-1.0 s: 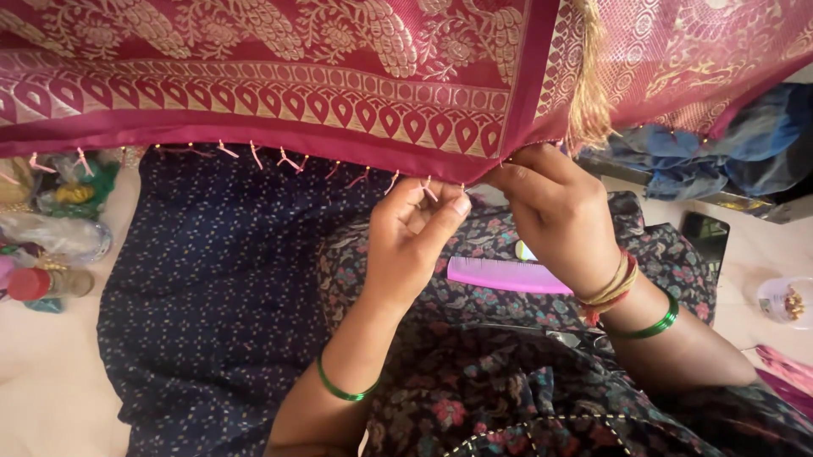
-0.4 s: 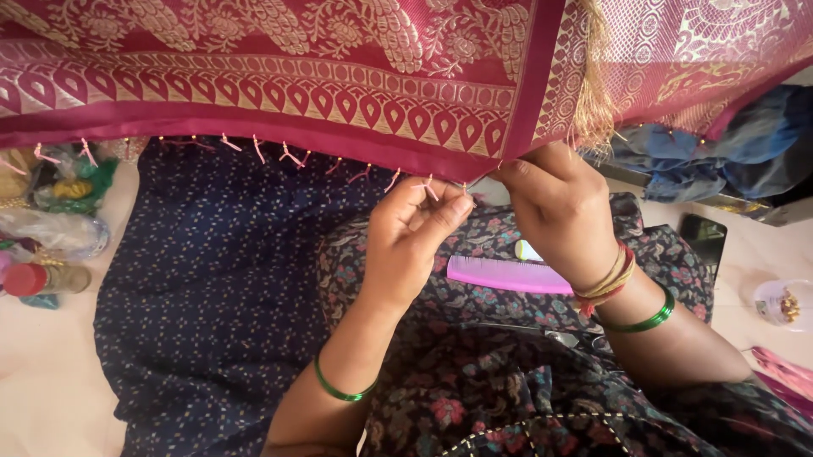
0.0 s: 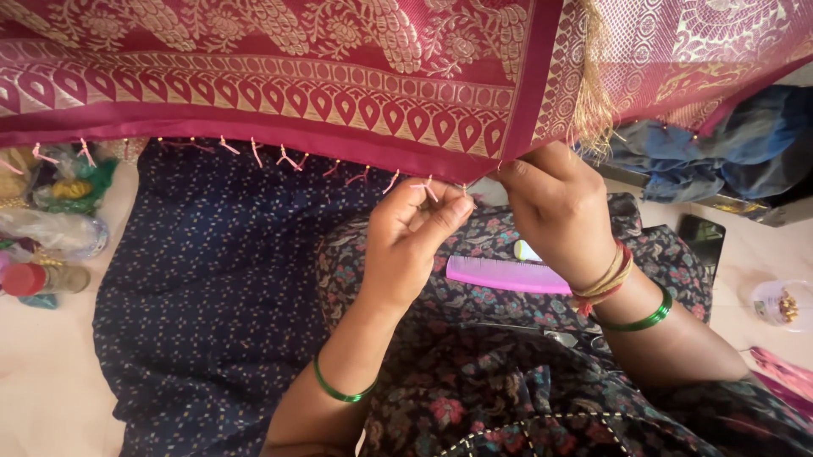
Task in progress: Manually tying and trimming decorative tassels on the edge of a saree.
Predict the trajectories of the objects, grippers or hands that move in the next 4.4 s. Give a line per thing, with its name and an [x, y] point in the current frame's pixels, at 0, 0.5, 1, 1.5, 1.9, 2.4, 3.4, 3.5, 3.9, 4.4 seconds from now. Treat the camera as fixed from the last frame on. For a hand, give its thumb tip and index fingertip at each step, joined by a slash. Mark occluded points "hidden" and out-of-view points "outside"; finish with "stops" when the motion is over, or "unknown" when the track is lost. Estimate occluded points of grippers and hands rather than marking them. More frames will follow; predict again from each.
thin metal needle: hidden hidden [477, 181] hidden hidden hidden hidden [522, 163] [525, 168] [514, 173]
left hand: [462, 204]/[463, 205] [462, 204]/[462, 207] [459, 204]/[460, 205] [462, 209]/[457, 207] [465, 203]/[455, 205] [476, 183]/[503, 187] [484, 173]/[500, 199] [493, 184]/[504, 205] [466, 187]/[487, 195] [483, 203]/[479, 200]
right hand: [510, 172]/[491, 157] [507, 172]/[488, 156] [503, 174]/[486, 161] [489, 195]/[484, 185] [498, 206]/[480, 196] [524, 189]/[522, 177] [543, 160]/[555, 154] [539, 146]/[560, 142] [538, 151]/[555, 144] [525, 162]/[542, 148]

